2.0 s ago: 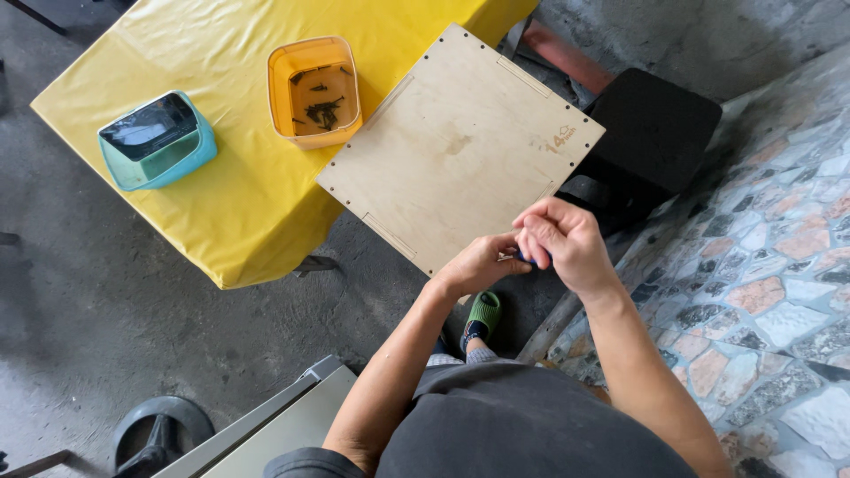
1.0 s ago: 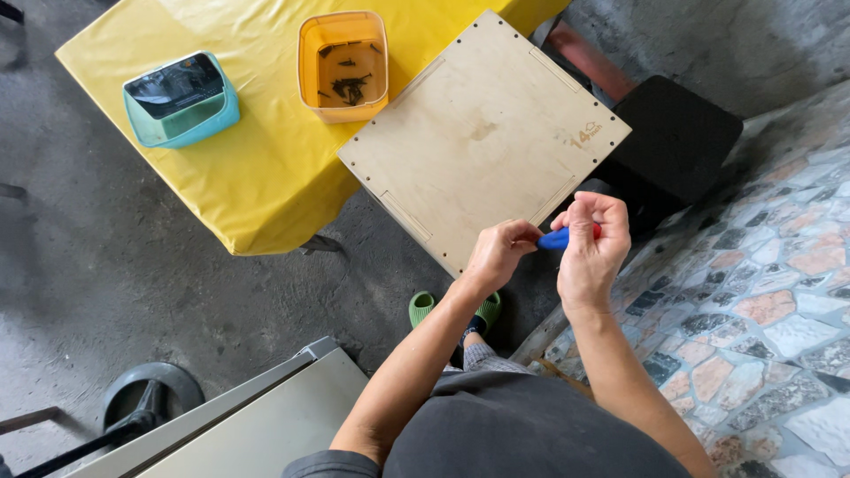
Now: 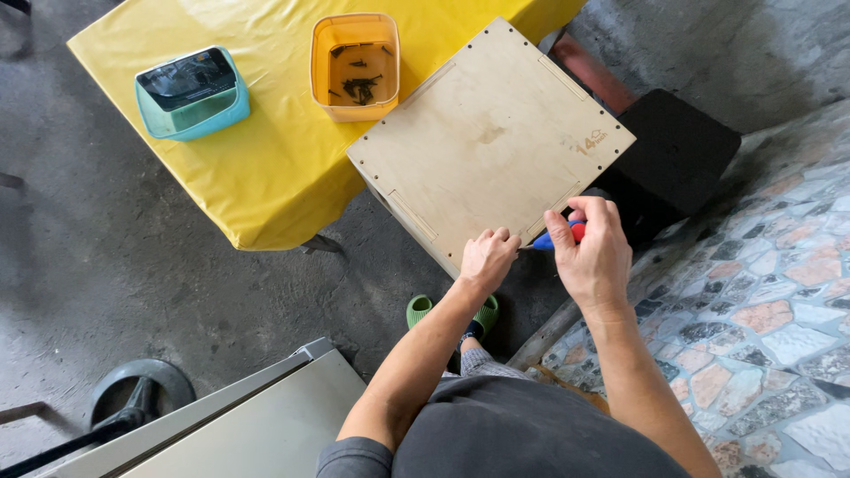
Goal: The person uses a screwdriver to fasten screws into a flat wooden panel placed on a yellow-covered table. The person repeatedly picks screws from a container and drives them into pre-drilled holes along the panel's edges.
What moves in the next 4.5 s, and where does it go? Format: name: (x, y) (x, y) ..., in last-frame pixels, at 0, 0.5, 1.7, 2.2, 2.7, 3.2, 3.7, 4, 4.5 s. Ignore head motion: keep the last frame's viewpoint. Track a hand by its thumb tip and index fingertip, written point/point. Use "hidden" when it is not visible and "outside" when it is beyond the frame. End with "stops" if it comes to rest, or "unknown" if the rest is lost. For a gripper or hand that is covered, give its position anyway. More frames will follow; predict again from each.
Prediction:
right hand: (547, 214)/(573, 205) (535, 222)/(561, 207) (527, 229)/(556, 188) (538, 232)/(549, 208) (535, 231)/(550, 203) (545, 228)/(558, 209) (544, 232)/(548, 213) (532, 233)/(547, 206) (543, 235)/(556, 209)

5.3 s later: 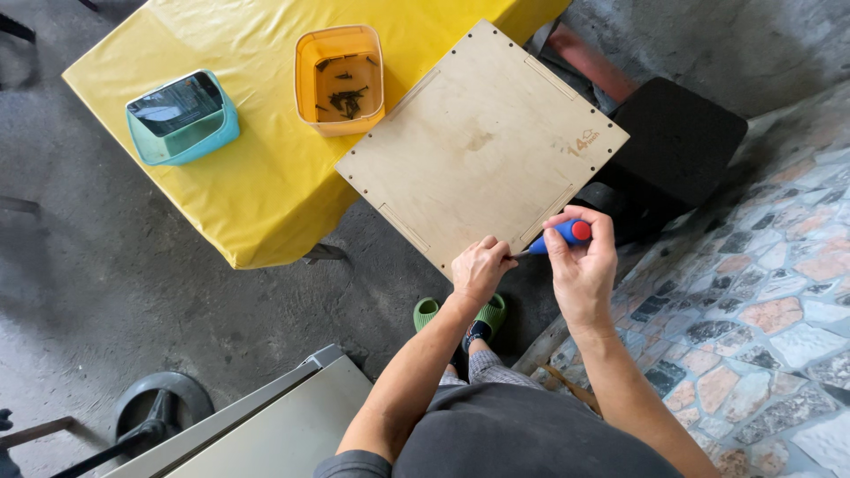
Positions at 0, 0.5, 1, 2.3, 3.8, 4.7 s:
blue screwdriver with red cap: (550, 240) (548, 227) (608, 255) (649, 266) (542, 3) (465, 17)
left hand: (517, 263)/(504, 259) (516, 256)/(501, 252) (519, 283)/(525, 280) (487, 271)/(485, 233) (498, 155)/(462, 144) (495, 161)/(461, 146)
right hand: (547, 230)/(565, 212) (551, 226)/(568, 198) (663, 200)/(654, 200) (723, 221)/(714, 225) outside outside

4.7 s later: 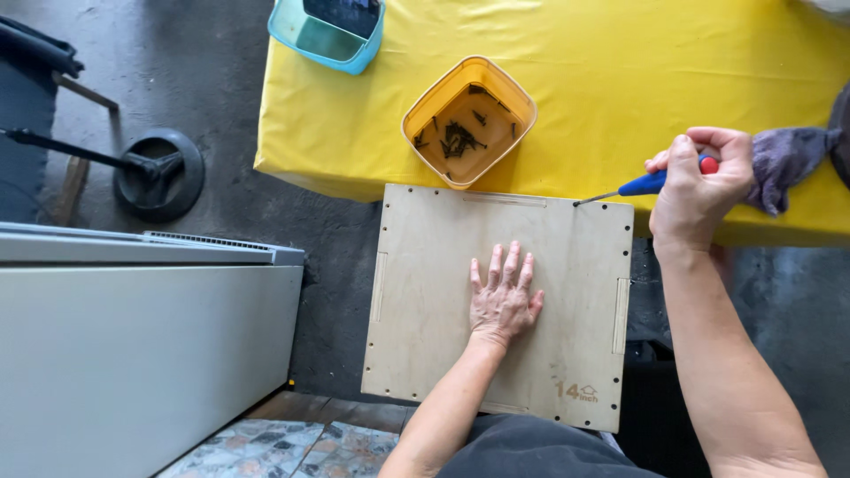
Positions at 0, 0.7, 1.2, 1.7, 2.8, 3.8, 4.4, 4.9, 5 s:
blue screwdriver with red cap: (644, 185) (623, 188) (623, 178) (612, 181) (608, 178) (610, 179) (595, 186) (619, 178) (616, 172)
left hand: (539, 294)/(528, 254) (515, 256)/(486, 230) stops
right hand: (681, 138)/(688, 138) (643, 138)/(649, 150) (649, 121)/(651, 138) (613, 143)/(613, 137) (619, 117)/(623, 131) (624, 136)/(622, 141) (623, 124)/(614, 141) (634, 129)/(634, 128) (632, 124)/(632, 128)

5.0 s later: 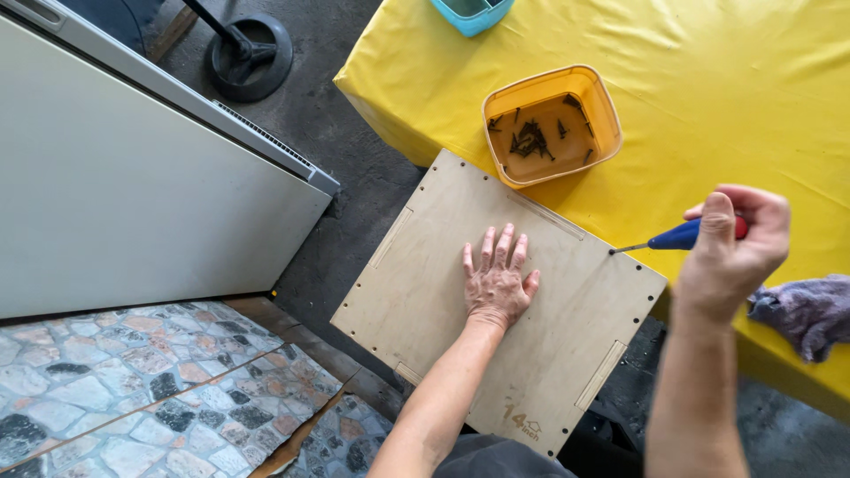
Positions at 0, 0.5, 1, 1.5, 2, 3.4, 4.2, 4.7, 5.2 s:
blue screwdriver with red cap: (676, 238) (658, 241) (661, 241) (675, 228) (675, 225) (677, 231) (674, 232) (637, 230) (648, 247)
right hand: (719, 197)/(717, 202) (682, 194)/(681, 203) (710, 206)/(702, 220) (704, 186)/(706, 178) (734, 168)/(703, 200) (744, 177)/(727, 192) (708, 187)/(716, 197) (634, 217)/(630, 215) (684, 204)/(676, 206)

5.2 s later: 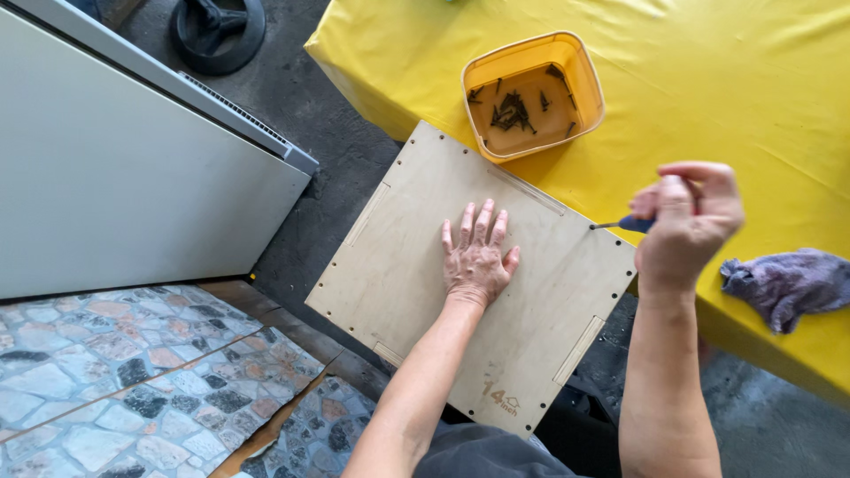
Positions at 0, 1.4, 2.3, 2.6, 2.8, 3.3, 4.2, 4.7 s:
blue screwdriver with red cap: (635, 223) (640, 220) (643, 246) (643, 237) (636, 228) (631, 228) (636, 232) (644, 237)
left hand: (516, 250)/(504, 211) (509, 254)/(498, 214) (501, 260)/(492, 220) (501, 258)/(491, 219) (501, 257)/(490, 218) (505, 253)/(494, 215) (504, 257)/(493, 218) (497, 256)/(488, 220)
right hand: (673, 178)/(664, 180) (658, 174)/(664, 168) (669, 213)/(678, 216) (610, 237)/(622, 227) (634, 199)/(634, 200) (656, 187)/(660, 187) (666, 189)/(663, 184) (715, 200)/(714, 203)

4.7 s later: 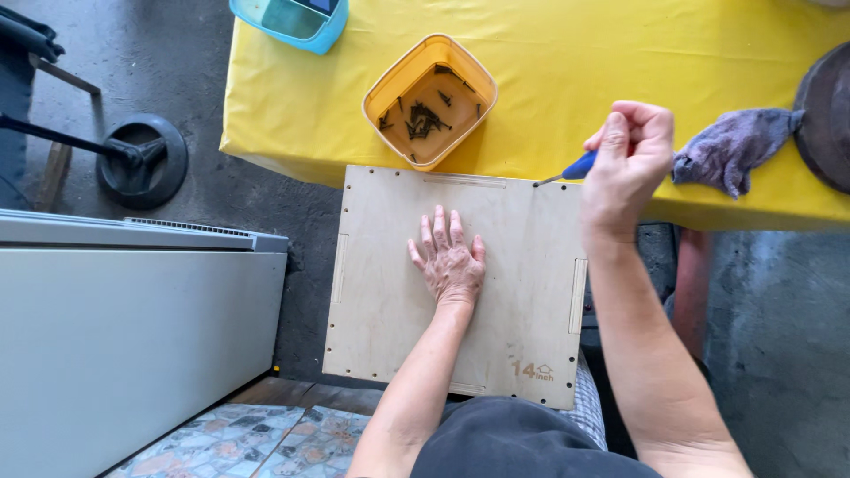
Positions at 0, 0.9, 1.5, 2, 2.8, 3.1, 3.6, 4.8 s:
blue screwdriver with red cap: (578, 167) (565, 168) (572, 152) (570, 151) (570, 173) (569, 172) (566, 158) (558, 169)
left hand: (477, 240)/(453, 213) (474, 241)/(451, 214) (474, 239)/(451, 212) (472, 240)/(452, 213) (471, 241)/(452, 215) (472, 241)/(452, 215) (472, 240)/(452, 215) (484, 231)/(471, 205)
right hand: (616, 109)/(617, 111) (583, 108)/(584, 119) (558, 112)/(580, 105) (559, 113)/(594, 103) (561, 160)/(575, 151) (557, 152)/(598, 155) (556, 167)/(559, 140) (557, 151)/(574, 127)

